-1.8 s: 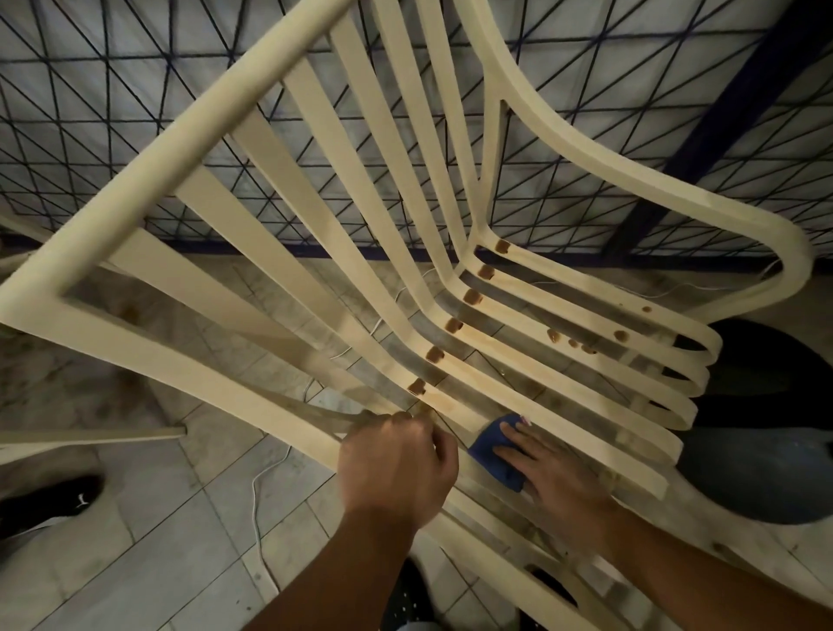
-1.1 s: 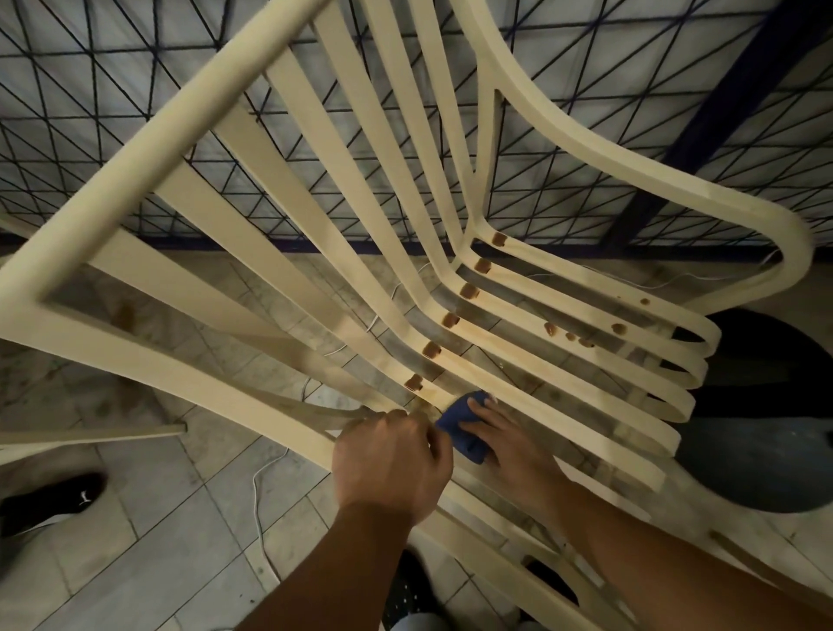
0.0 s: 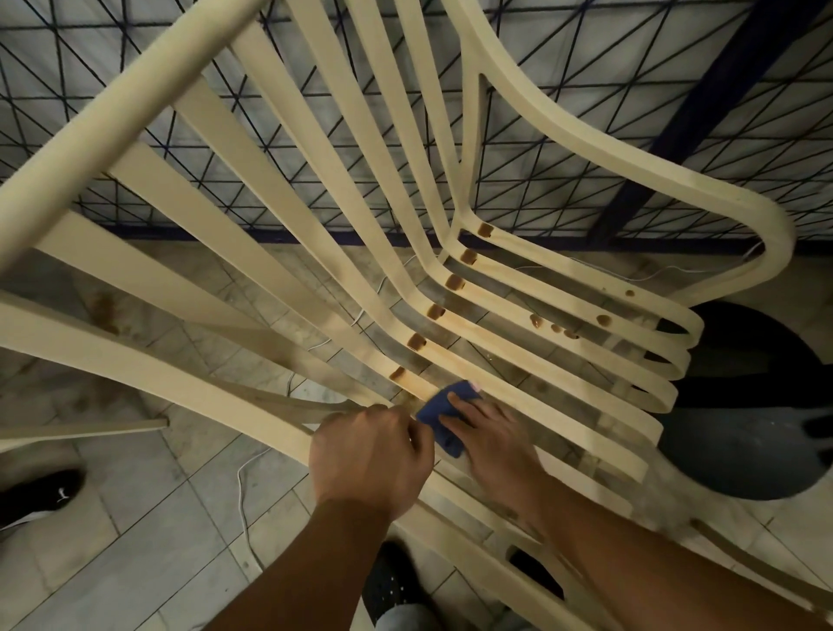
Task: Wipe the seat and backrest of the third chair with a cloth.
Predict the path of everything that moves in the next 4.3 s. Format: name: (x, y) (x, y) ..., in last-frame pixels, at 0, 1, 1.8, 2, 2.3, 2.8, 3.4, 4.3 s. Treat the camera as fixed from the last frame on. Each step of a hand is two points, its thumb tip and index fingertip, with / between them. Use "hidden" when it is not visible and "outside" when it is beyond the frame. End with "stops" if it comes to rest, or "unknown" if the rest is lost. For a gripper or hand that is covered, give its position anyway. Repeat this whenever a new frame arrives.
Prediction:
blue cloth: (446, 415) (518, 459) (437, 407) (510, 451) (537, 469) (400, 380) (504, 446) (490, 443)
right hand: (467, 476)/(444, 432) (547, 533)/(519, 479) (458, 436)/(441, 412) (539, 515)/(515, 474) (549, 543)/(529, 487) (415, 399)/(411, 392) (521, 466)/(502, 453) (517, 507)/(490, 458)

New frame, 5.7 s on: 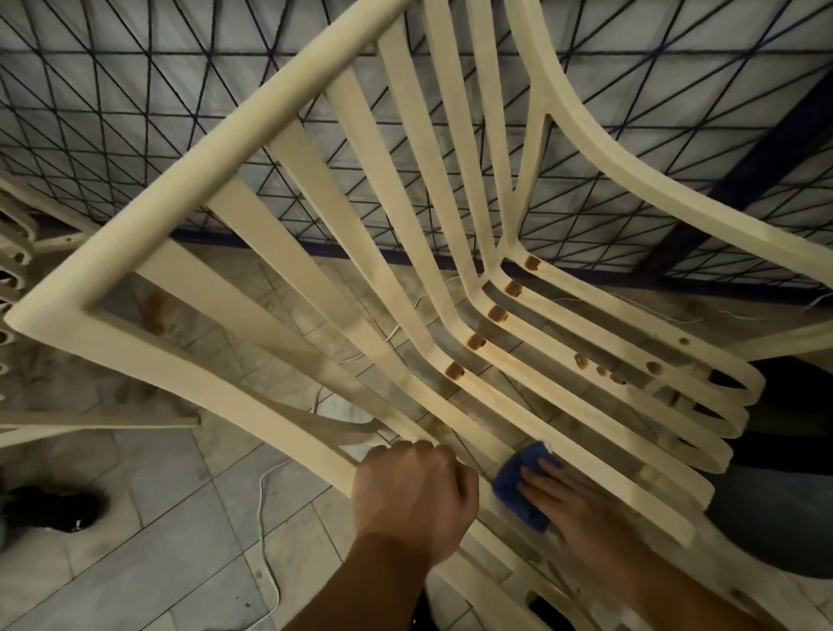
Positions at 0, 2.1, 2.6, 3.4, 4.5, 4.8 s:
blue cloth: (525, 483) (442, 415) (532, 490) (425, 421) (563, 503) (636, 556)
left hand: (467, 454)/(437, 492) (463, 454)/(435, 490) (471, 450)/(441, 488) (459, 485)/(438, 518) (464, 452)/(438, 491) (460, 453)/(433, 493)
right hand: (545, 519)/(524, 493) (458, 431)/(439, 413) (531, 510)/(518, 500) (447, 445)/(438, 422) (561, 526)/(550, 477) (664, 584)/(641, 542)

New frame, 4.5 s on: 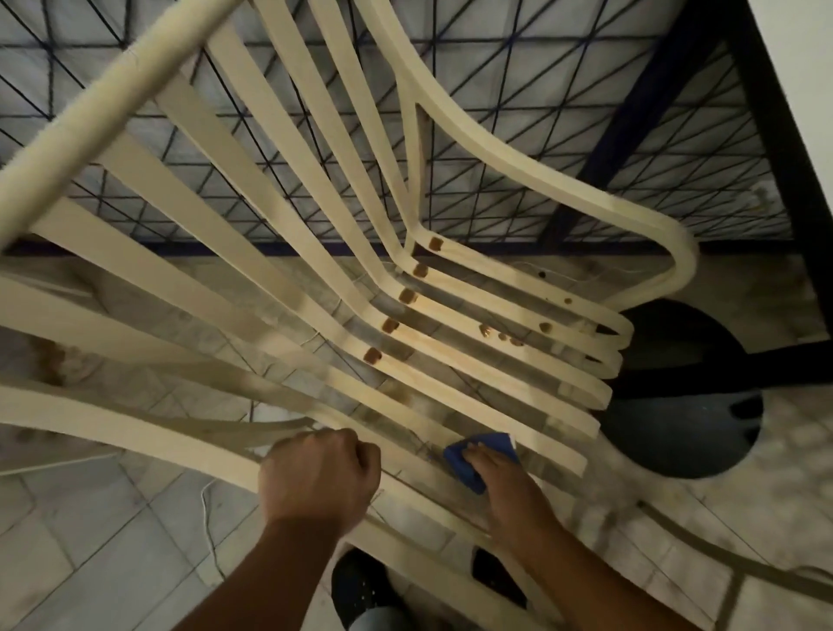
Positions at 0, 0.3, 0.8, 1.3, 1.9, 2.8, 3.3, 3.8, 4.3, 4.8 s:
blue cloth: (476, 459) (537, 491) (528, 462) (469, 424) (399, 381) (379, 368) (450, 403) (386, 371) (465, 413) (389, 372)
right hand: (475, 479)/(464, 438) (558, 509)/(541, 479) (520, 522)/(514, 462) (469, 470)/(454, 414) (430, 434)/(406, 395) (399, 390)/(367, 357) (481, 469)/(447, 417) (402, 396)/(375, 365) (496, 478)/(459, 425) (403, 400)/(376, 365)

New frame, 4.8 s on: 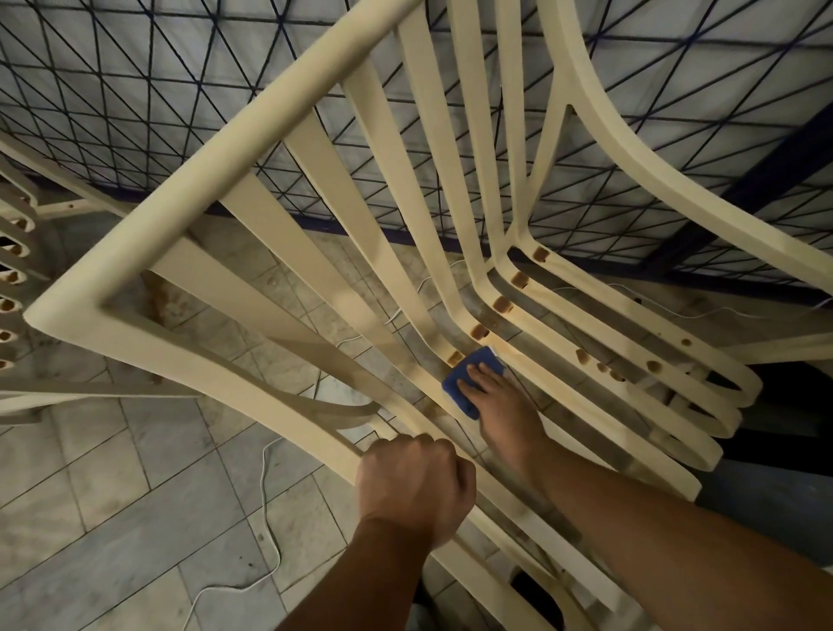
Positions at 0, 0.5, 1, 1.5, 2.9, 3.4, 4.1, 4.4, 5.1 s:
blue cloth: (471, 380) (501, 406) (455, 366) (505, 408) (428, 356) (456, 383) (517, 411) (463, 372) (432, 350)
right hand: (482, 411)/(460, 370) (514, 471)/(494, 419) (463, 389)/(442, 353) (514, 439)/(497, 399) (425, 356)/(438, 349) (464, 382)/(474, 387) (518, 401)/(524, 406) (466, 366)/(478, 368) (426, 342)/(435, 332)

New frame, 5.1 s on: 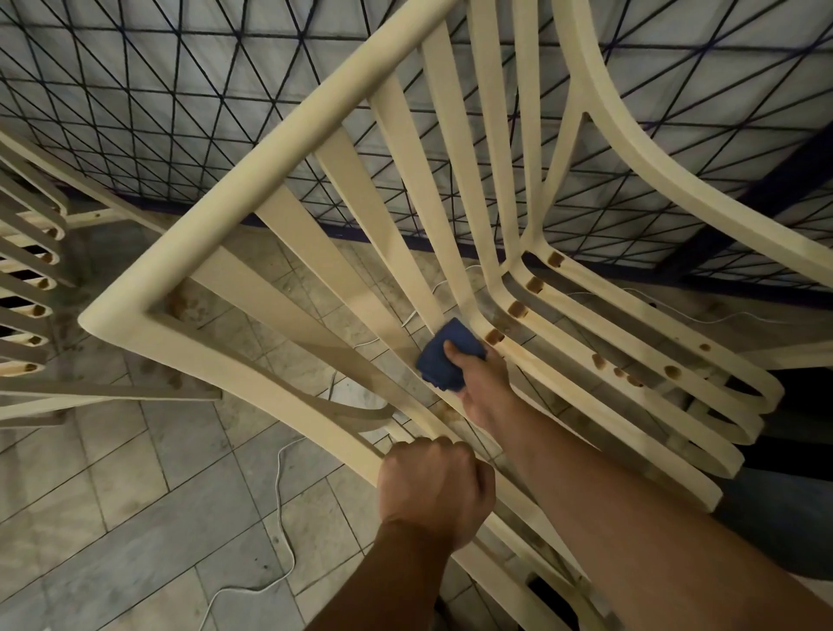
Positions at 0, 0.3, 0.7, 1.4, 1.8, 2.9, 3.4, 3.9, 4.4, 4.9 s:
blue cloth: (448, 354) (439, 341) (477, 384) (604, 481) (695, 467) (565, 408) (510, 362) (538, 382) (512, 360) (543, 389)
right hand: (442, 347)/(451, 336) (435, 340)/(440, 329) (480, 385)/(489, 382) (603, 469)/(610, 471) (676, 507)/(695, 474) (596, 496)/(567, 407) (516, 389)/(500, 345) (555, 439)/(541, 386) (532, 400)/(509, 354) (566, 441)/(542, 392)

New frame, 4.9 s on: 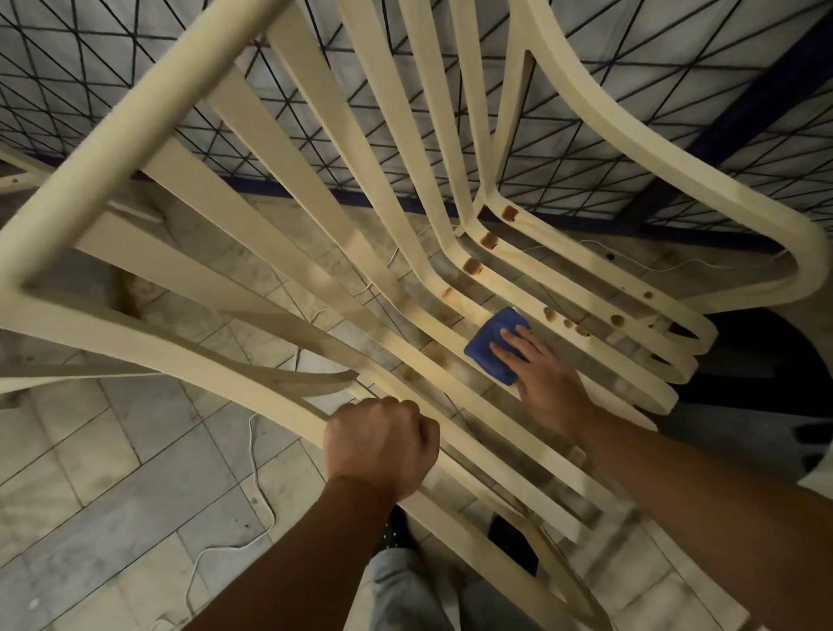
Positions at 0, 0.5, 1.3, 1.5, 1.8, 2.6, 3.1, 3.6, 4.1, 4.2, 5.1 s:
blue cloth: (497, 343) (475, 327) (543, 385) (570, 402) (521, 366) (444, 314) (463, 325) (445, 306) (507, 354) (509, 357) (444, 326)
right hand: (519, 391)/(496, 346) (495, 362)/(471, 322) (572, 422)/(549, 382) (578, 439)/(567, 391) (537, 396)/(521, 353) (459, 341)/(447, 309) (478, 352)/(467, 307) (466, 334)/(451, 289) (531, 382)/(513, 338) (533, 382)/(516, 339) (467, 358)/(446, 318)

